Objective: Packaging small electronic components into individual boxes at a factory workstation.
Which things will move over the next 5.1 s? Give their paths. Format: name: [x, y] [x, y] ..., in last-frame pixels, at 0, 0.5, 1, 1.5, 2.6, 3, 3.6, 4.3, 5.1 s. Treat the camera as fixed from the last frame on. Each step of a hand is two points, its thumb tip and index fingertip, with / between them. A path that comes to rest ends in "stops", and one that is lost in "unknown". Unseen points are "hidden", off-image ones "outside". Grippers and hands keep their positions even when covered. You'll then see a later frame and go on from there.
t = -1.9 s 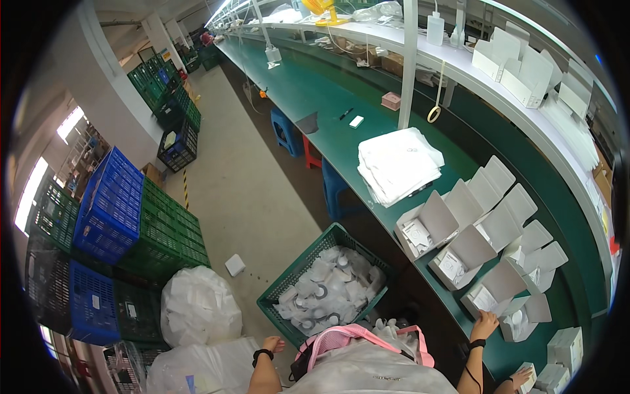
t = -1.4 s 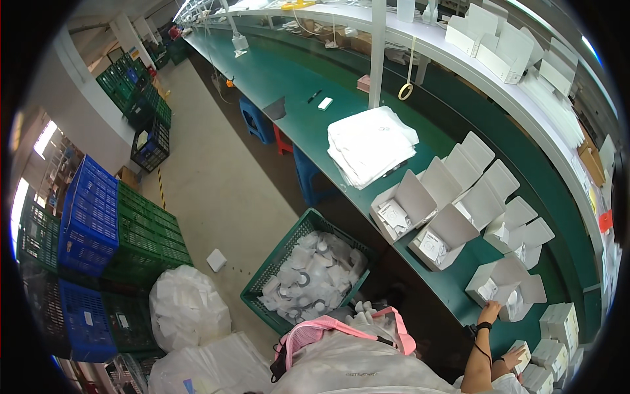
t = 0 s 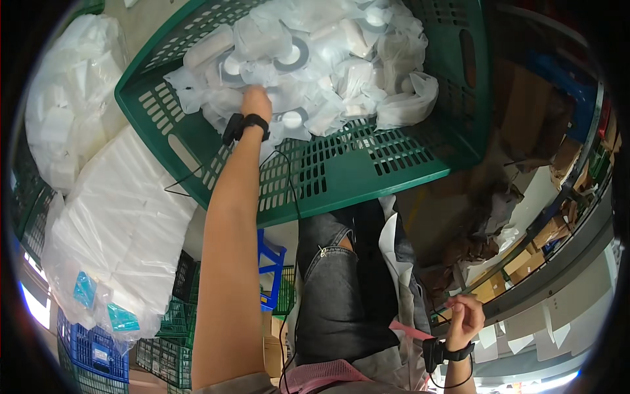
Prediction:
open white cardboard box: hidden hidden hidden hidden [525, 334] [525, 334] [527, 321] [529, 311] [533, 337]
round device in white wrap: hidden [276, 53] [258, 82] [282, 104] outside outside [526, 323] [527, 310] [532, 334]
round device in white wrap: [254, 84] [250, 78] [253, 105] [267, 139] outside [496, 382] [556, 350] [536, 260] hidden
left hand: [265, 99]/[260, 88] [295, 90]/[295, 74] [264, 90]/[243, 76] [266, 120]/[269, 106] outside [485, 386]/[484, 376] unknown
right hand: [458, 303]/[457, 298] [441, 295]/[442, 290] [435, 293]/[434, 289] [439, 311]/[438, 305] outside outside/[490, 374] [521, 321]/[515, 318] [514, 313]/[518, 309] outside

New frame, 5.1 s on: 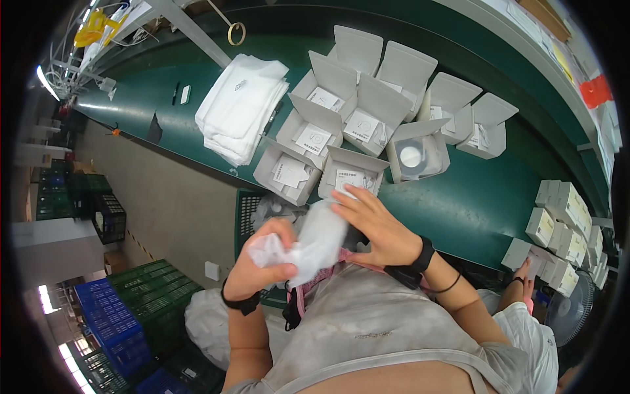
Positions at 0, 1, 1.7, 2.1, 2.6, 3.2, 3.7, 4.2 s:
open white cardboard box: [418, 153] [418, 153] [418, 153] [418, 153] [418, 153] [417, 150] [491, 199] hidden
open white cardboard box: [352, 177] [352, 177] [368, 189] [371, 193] [369, 194] [346, 200] [447, 217] [494, 217]
round device in white wrap: [413, 156] [413, 156] [413, 156] [413, 156] [413, 156] [412, 156] [488, 202] hidden
round device in white wrap: [313, 241] [357, 251] [392, 211] [369, 197] [366, 199] [344, 203] [447, 220] hidden
left hand: [293, 262]/[285, 247] [335, 261]/[334, 242] [348, 203]/[343, 190] [348, 206]/[346, 194] [348, 208]/[337, 185] [323, 214]/[322, 194] [388, 210]/[393, 203] [308, 374]/[319, 379]
right hand: [353, 254]/[338, 205] [385, 234]/[371, 225] [402, 229]/[417, 207] [384, 195]/[398, 179] [384, 210]/[387, 197] [383, 178]/[393, 158] [475, 214]/[478, 208] [444, 176]/[442, 167]

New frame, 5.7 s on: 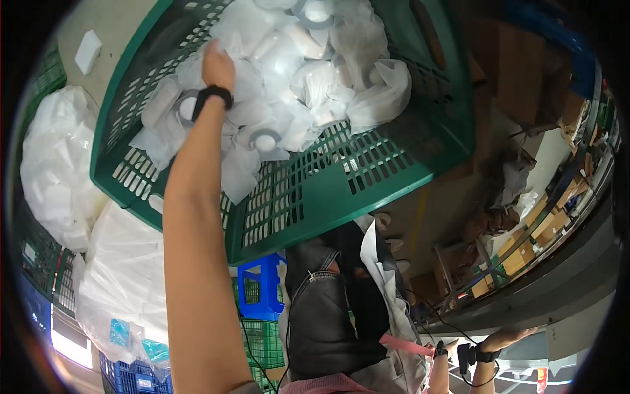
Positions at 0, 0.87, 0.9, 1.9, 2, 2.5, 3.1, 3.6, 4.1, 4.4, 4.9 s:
open white cardboard box: [539, 300] [539, 300] [539, 300] [539, 300] [539, 300] [539, 300] [539, 300] [539, 300] [540, 291] [530, 288] [526, 294]
round device in white wrap: [232, 44] outside outside outside outside [533, 376] [513, 383] [538, 343] [540, 300] [531, 297] [528, 303]
round device in white wrap: hidden outside outside hidden hidden [519, 386] [534, 379] [529, 360] [532, 353] [530, 351] [526, 352]
left hand: [227, 50]/[213, 41] outside outside [515, 389]/[518, 385] [523, 384]/[525, 377] [536, 389]/[549, 349] [531, 380]/[527, 363] [539, 348]/[535, 345] [545, 339]/[539, 339] [541, 336]/[536, 334] [536, 342]/[531, 338]
right hand: [526, 332]/[539, 317] outside outside outside/[512, 380] outside/[518, 374] [525, 378]/[535, 360] [508, 385]/[523, 356] [532, 336]/[533, 343] [534, 302]/[540, 291] [531, 297]/[533, 285] [529, 295]/[533, 296]

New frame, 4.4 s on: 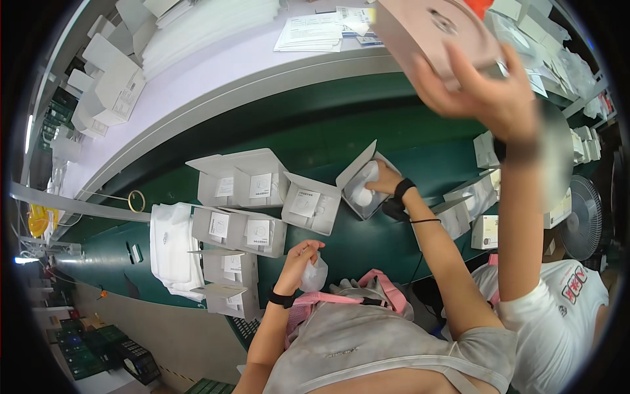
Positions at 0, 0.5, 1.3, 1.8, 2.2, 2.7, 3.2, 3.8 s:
round device in white wrap: [313, 275] [314, 280] [318, 301] [323, 297] [342, 271] [337, 274] stops
left hand: [317, 246]/[324, 247] [318, 256]/[326, 255] [315, 282]/[314, 275] [321, 293]/[324, 275] [336, 288]/[340, 276] [319, 282]/[324, 276] stops
right hand: [367, 186]/[376, 160] [368, 187]/[374, 171] [360, 233]/[358, 216] [333, 308]/[325, 272] [350, 279]/[354, 244] [341, 295]/[331, 258] [337, 298]/[327, 263] [342, 303]/[328, 262]

